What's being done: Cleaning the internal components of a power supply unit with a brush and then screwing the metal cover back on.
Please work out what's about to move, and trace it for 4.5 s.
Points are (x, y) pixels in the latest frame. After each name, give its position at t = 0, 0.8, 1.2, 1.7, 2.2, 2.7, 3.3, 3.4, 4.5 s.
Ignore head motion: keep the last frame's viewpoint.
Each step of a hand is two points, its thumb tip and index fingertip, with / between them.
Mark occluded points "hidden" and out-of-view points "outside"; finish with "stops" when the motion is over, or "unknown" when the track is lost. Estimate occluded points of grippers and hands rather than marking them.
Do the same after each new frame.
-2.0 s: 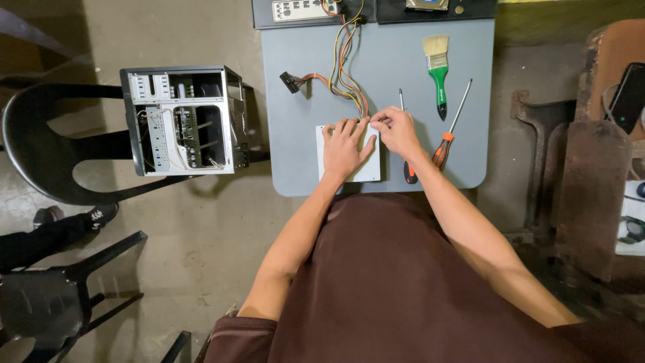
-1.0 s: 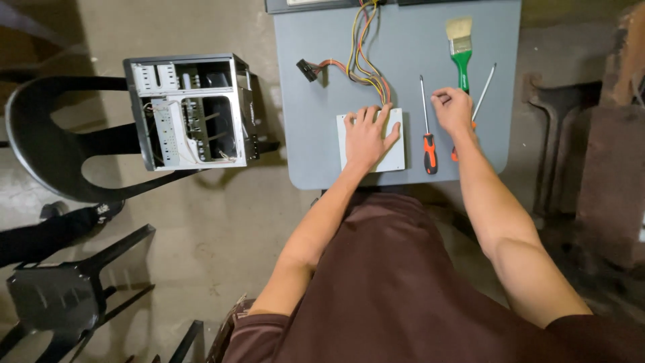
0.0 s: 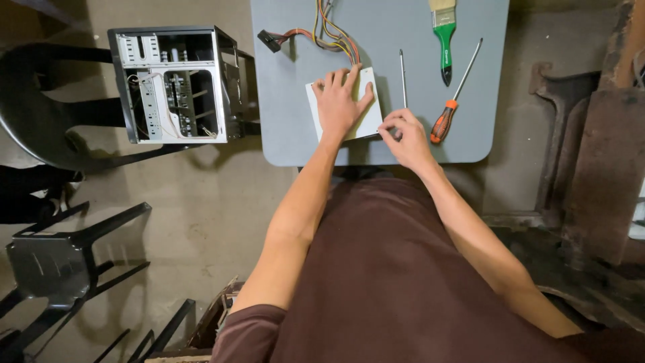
left hand: (369, 83)/(359, 66) (370, 83)/(360, 66) (369, 84)/(360, 67) (368, 83)/(359, 67) (369, 83)/(359, 66) (350, 80)/(338, 58) (334, 112)/(312, 100) stops
right hand: (381, 128)/(379, 130) (378, 128)/(381, 130) (377, 131)/(377, 131) (380, 129)/(378, 131) (380, 130)/(383, 130) (395, 117)/(399, 125) (326, 143)/(333, 142) stops

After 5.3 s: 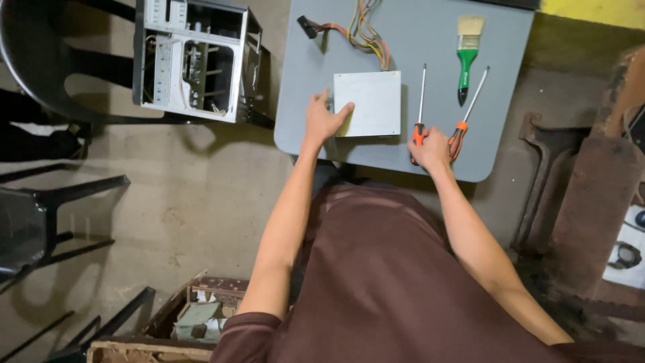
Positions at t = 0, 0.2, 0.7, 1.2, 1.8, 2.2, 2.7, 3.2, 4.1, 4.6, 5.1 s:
grey metal power supply unit with cables: (368, 104) (370, 102) (368, 98) (359, 95) (364, 91) (364, 91) (364, 91) (364, 91) (350, 101) stops
large black and orange screwdriver: (419, 123) (425, 116) (477, 83) (503, 26) (536, 38) (595, 53) (534, 81) (536, 112) (421, 58) (415, 55) (411, 52)
left hand: (352, 105)/(325, 91) (362, 98)/(347, 63) (403, 95)/(383, 64) (393, 97)/(377, 62) (448, 30)/(453, 34) (441, 32)/(440, 41) (439, 67)/(440, 71) (398, 74)/(402, 68) (387, 106)/(372, 66) (387, 107)/(377, 68) (386, 104)/(378, 67)
right hand: (412, 144)/(424, 135) (421, 135)/(430, 128) (493, 75)/(508, 71) (527, 8)/(534, 13) (608, 17)/(570, 34) outside/(638, 56) (591, 71)/(564, 82) (589, 108)/(582, 113) (420, 49)/(433, 42) (411, 45)/(425, 38) (399, 49)/(413, 42)

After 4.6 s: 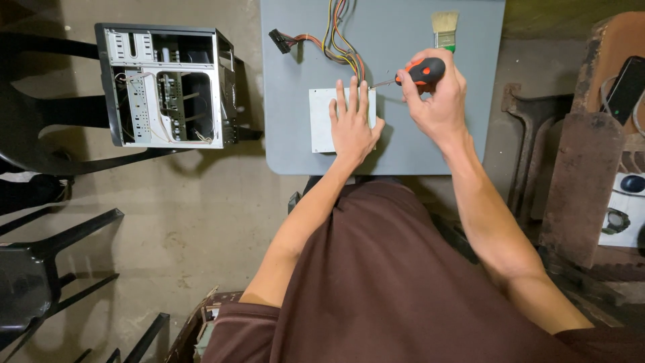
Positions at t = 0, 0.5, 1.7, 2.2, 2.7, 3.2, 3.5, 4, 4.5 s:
large black and orange screwdriver: (406, 78) (401, 75) (404, 71) (397, 70) (388, 70) (404, 50) (399, 59) (396, 66) (399, 59)
left hand: (379, 117)/(364, 81) (377, 115)/(366, 81) (377, 87)/(380, 84) (410, 87)/(396, 69) (414, 97)/(408, 80) (396, 67)/(412, 43) (410, 69)/(407, 60) (415, 89)/(427, 29) (392, 71)/(407, 53)
right hand: (402, 72)/(415, 64) (390, 77)/(404, 70) (377, 86)/(418, 53) (410, 79)/(396, 48) (379, 50)/(417, 50) (379, 51)/(428, 14) (390, 32)/(439, 40) (405, 45)/(409, 45) (391, 74)/(393, 32)

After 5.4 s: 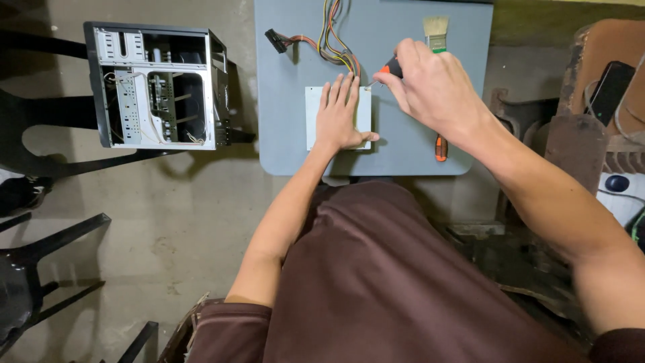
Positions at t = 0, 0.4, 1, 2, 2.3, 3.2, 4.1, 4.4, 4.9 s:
large black and orange screwdriver: (389, 70) (505, 47) (534, 116) (324, 158) (322, 157) (317, 158) (318, 149) (311, 148) (319, 149)
left hand: (383, 138)/(356, 77) (370, 73)/(373, 75) (376, 147)/(375, 147) (315, 152)/(310, 143) stops
right hand: (378, 75)/(408, 67) (557, 47)/(567, 22) (616, 100)/(599, 97) (329, 169)/(332, 142) (325, 170)/(328, 142) (327, 167)/(314, 146) (307, 165)/(342, 141) (307, 162)/(319, 133) (345, 156)/(316, 139)

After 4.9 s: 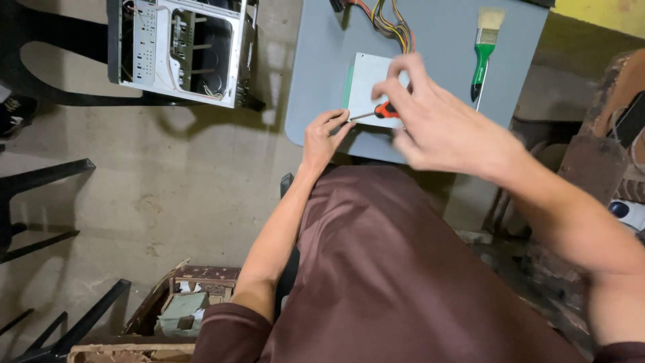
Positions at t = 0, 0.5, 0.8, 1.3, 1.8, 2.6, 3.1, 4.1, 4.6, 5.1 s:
right hand: (408, 123)/(382, 99) (367, 133)/(393, 110) (370, 129)/(378, 118) (376, 103)/(417, 99) (379, 123)/(383, 80) (363, 135)/(382, 88) (406, 138)/(375, 120) (386, 139)/(396, 84) (388, 129)/(388, 111) (386, 125)/(393, 101)

